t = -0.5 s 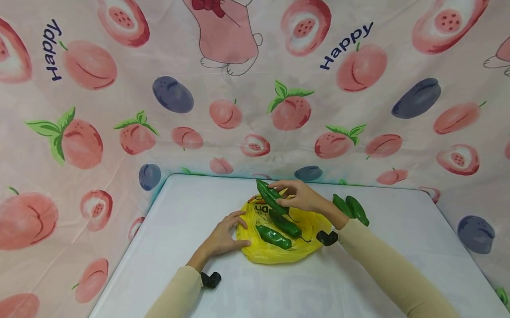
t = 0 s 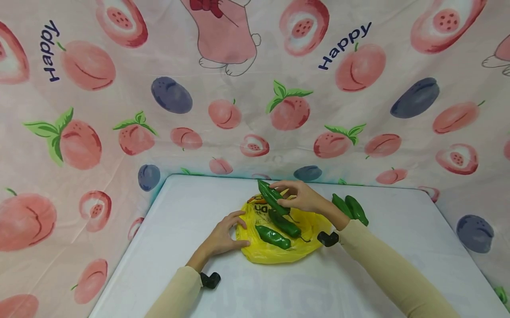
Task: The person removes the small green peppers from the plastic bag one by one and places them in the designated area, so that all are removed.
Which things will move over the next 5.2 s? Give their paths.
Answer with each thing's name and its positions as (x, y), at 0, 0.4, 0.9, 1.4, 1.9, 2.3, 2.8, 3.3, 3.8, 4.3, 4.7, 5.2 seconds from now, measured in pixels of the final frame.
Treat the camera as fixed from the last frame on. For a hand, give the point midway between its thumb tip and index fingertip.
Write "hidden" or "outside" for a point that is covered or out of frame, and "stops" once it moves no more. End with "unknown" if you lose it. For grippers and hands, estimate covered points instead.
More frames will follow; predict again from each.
small green pepper: (273, 198) (276, 197) (288, 196) (305, 197) (325, 197) (345, 198) (368, 203) (374, 205) (376, 207) (371, 208) stops
right hand: (276, 195) (279, 194) (289, 194) (306, 195) (327, 194) (346, 195) (369, 199) (376, 201) (376, 201) (371, 203) (368, 205) (367, 206)

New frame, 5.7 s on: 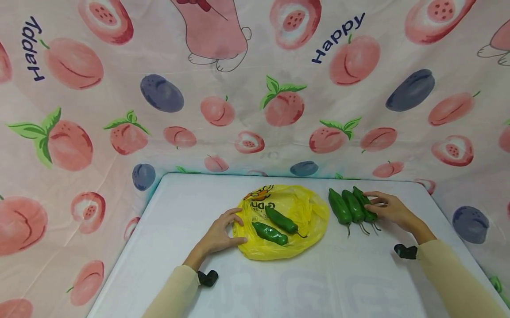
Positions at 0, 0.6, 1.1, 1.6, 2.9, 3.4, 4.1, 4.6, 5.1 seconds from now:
right hand: (364, 200) (364, 201) (367, 199) (365, 191) (316, 185) (293, 199) (280, 212) (278, 217) (278, 219)

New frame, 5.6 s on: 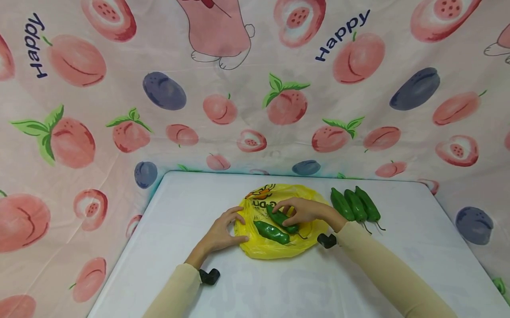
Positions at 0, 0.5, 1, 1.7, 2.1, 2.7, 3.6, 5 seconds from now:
small green pepper: (282, 220) (282, 220) (283, 219) (286, 215) (288, 212) (296, 215) (320, 227) (348, 242)
right hand: (279, 219) (279, 218) (279, 218) (283, 214) (286, 211) (294, 214) (318, 225) (344, 238)

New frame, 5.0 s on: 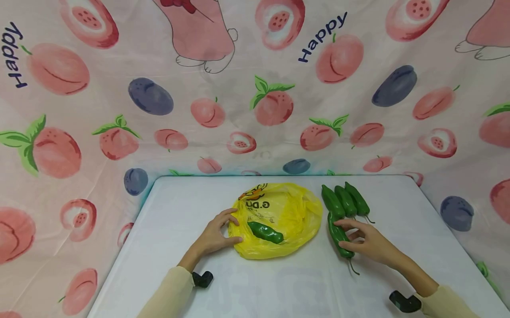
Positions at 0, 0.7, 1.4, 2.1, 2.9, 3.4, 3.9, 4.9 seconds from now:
right hand: (336, 233) (337, 236) (336, 237) (337, 237) (341, 234) (344, 227) (339, 215) (309, 205)

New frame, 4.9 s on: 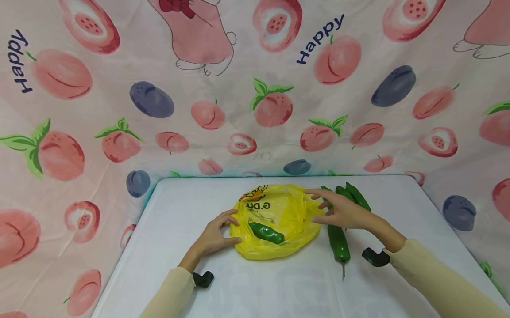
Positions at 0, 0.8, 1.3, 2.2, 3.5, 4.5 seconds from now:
small green pepper: (267, 233) (267, 233) (267, 233) (267, 233) (266, 233) (266, 215)
right hand: (309, 205) (281, 209) (271, 217) (264, 231) (264, 233) (265, 214)

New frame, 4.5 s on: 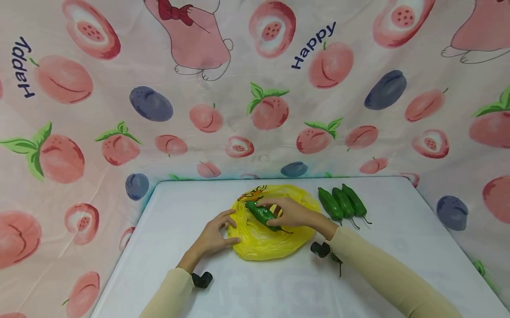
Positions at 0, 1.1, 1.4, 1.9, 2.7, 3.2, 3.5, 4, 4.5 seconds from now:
small green pepper: (264, 216) (299, 216) (313, 220) (340, 227) (356, 237) (357, 240) stops
right hand: (263, 215) (298, 214) (314, 220) (339, 226) (356, 233) (357, 237) stops

